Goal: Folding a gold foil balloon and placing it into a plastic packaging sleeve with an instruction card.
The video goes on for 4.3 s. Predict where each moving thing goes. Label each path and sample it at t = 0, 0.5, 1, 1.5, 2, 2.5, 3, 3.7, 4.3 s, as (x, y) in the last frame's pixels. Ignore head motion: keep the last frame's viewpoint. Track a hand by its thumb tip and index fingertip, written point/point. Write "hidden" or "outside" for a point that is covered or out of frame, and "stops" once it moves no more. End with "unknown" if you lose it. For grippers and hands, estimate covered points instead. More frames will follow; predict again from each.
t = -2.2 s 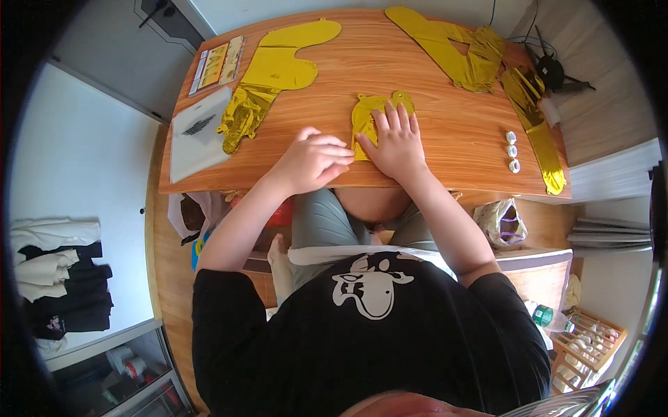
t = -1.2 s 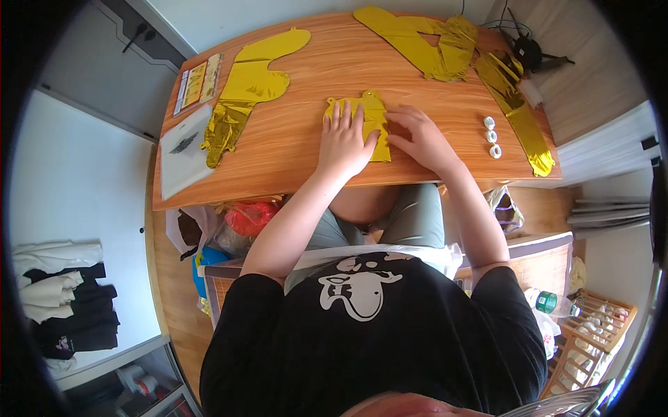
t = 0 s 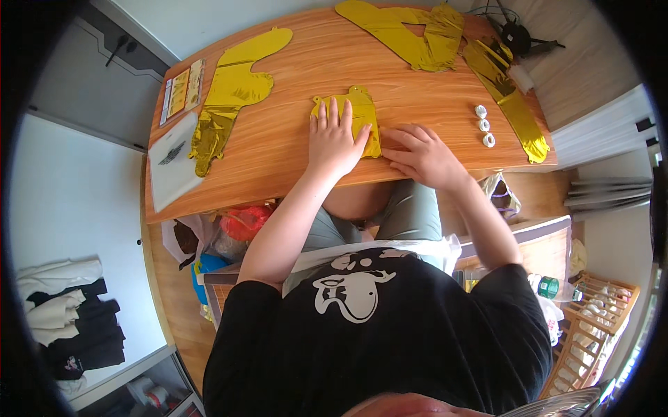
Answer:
folded gold foil balloon: (347, 125) (346, 126) (345, 127) (346, 125) (344, 126) (345, 128) (345, 128) (346, 167) (350, 158)
left hand: (366, 128)/(344, 101) (371, 131)/(344, 101) (372, 131)/(344, 101) (359, 125)/(343, 100) (330, 161)/(324, 111) (323, 167)/(320, 104) (321, 170)/(318, 103) (337, 197)/(342, 162) (337, 139)/(333, 116)
right hand: (395, 167)/(387, 151) (405, 167)/(390, 154) (400, 172)/(386, 157) (376, 150)/(370, 111) (376, 157)/(367, 109) (378, 159)/(371, 107) (379, 160)/(370, 105) (383, 211)/(371, 151) (385, 150)/(389, 119)

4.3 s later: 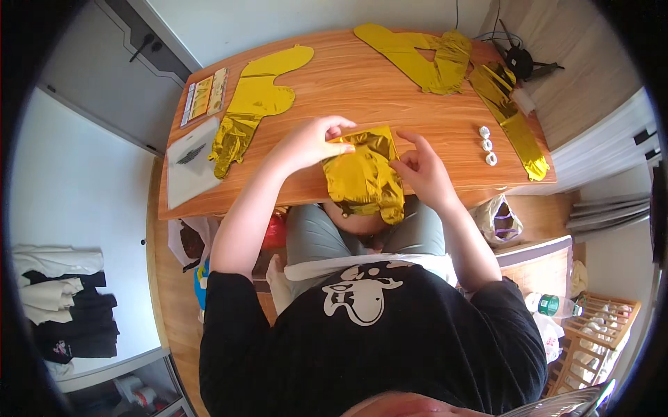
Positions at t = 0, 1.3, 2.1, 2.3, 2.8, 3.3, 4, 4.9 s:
left hand: (353, 152)/(350, 131) (376, 155)/(380, 131) (377, 157)/(382, 129) (376, 156)/(381, 129) (377, 156)/(381, 131) (375, 156)/(380, 126) (376, 154)/(381, 129) (370, 144)/(384, 131)
right hand: (396, 165)/(400, 137) (400, 146)/(389, 139) (400, 151)/(389, 142) (398, 148)/(388, 139) (391, 147)/(384, 140) (393, 149)/(384, 142) (394, 148)/(390, 143) (399, 167)/(388, 152)

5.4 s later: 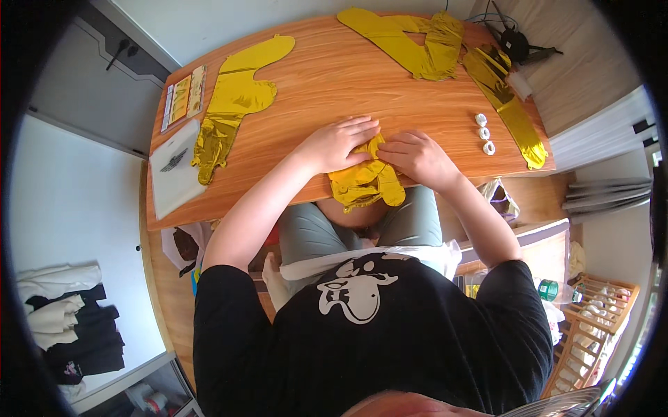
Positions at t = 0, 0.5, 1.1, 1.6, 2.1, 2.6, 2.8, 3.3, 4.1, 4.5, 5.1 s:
left hand: (366, 155)/(377, 129) (367, 176)/(378, 127) (364, 175)/(383, 135) (360, 174)/(381, 135) (360, 166)/(376, 124) (342, 163)/(361, 146) (339, 166)/(348, 145) (356, 160)/(370, 134) stops
right hand: (397, 169)/(383, 152) (402, 179)/(384, 164) (399, 180)/(382, 164) (392, 168)/(386, 161) (375, 157)/(371, 148) (369, 167)/(371, 155) (369, 169)/(364, 154) (377, 162)/(380, 151) (387, 187)/(392, 180) (387, 187)/(390, 183) (392, 192)/(394, 179)

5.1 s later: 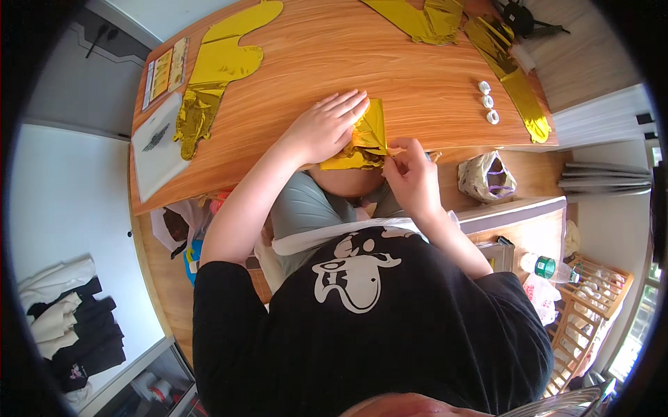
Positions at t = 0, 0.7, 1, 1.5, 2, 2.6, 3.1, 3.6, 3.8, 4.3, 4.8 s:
folded gold foil balloon: (358, 137) (357, 137) (356, 129) (356, 126) (354, 124) stops
left hand: (352, 127)/(365, 99) (351, 125)/(368, 99) (354, 119)/(370, 94) (355, 114)/(373, 90) (350, 113)/(365, 85) (319, 147)/(333, 102) (318, 149)/(333, 102) (319, 142)/(331, 102) (351, 163)/(351, 130) (360, 179)/(353, 133) (332, 148)/(345, 123)
right hand: (391, 159)/(394, 145) (393, 169)/(384, 154) (388, 158)/(376, 145) (385, 143)/(377, 136) (370, 116)/(370, 111) (368, 113)/(368, 108) (366, 112)/(368, 108) (363, 111)/(365, 106) (363, 111)/(365, 107) (367, 107)/(367, 98) (369, 158)/(358, 133)

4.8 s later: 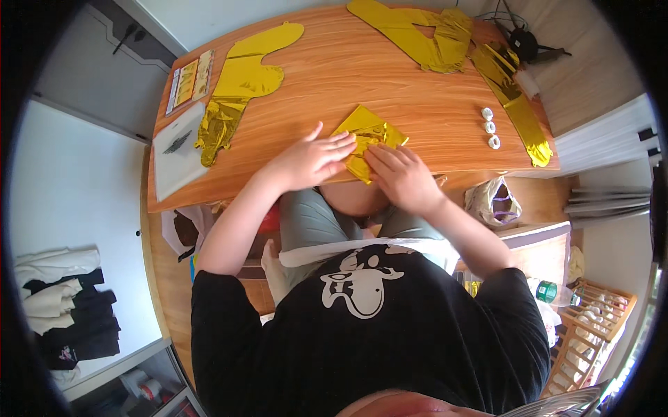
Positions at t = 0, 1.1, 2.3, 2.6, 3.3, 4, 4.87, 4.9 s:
left hand: (342, 167)/(355, 145) (363, 149)/(381, 128) (341, 133)/(330, 113) (344, 131)/(325, 110) (336, 117)/(319, 105) (352, 127)/(353, 103) (345, 128)/(325, 118) (345, 127)/(325, 118)
right hand: (375, 179)/(367, 155) (370, 145)/(374, 133) (371, 129)/(373, 123) (374, 119)/(381, 117) stops

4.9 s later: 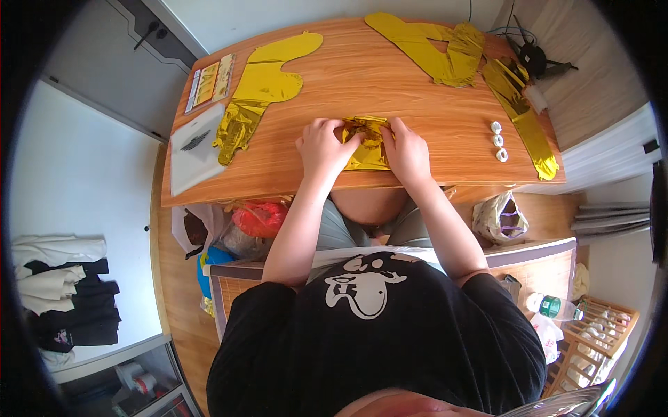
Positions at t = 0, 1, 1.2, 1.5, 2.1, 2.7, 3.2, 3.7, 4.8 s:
left hand: (359, 136)/(340, 126) (348, 125)/(344, 122) (359, 127)/(357, 122) (358, 138)/(362, 127) (348, 151)/(339, 131) (345, 157)/(344, 144) (347, 165)/(340, 154) (346, 191)/(341, 173) (346, 188)/(340, 174)
right hand: (382, 127)/(391, 131) (382, 130)/(389, 129) (382, 130)/(389, 129) (382, 131)/(388, 130) (380, 144)/(381, 136) (374, 154)/(377, 142) (364, 150)/(357, 139) (365, 157)/(345, 151) (368, 163)/(354, 155)

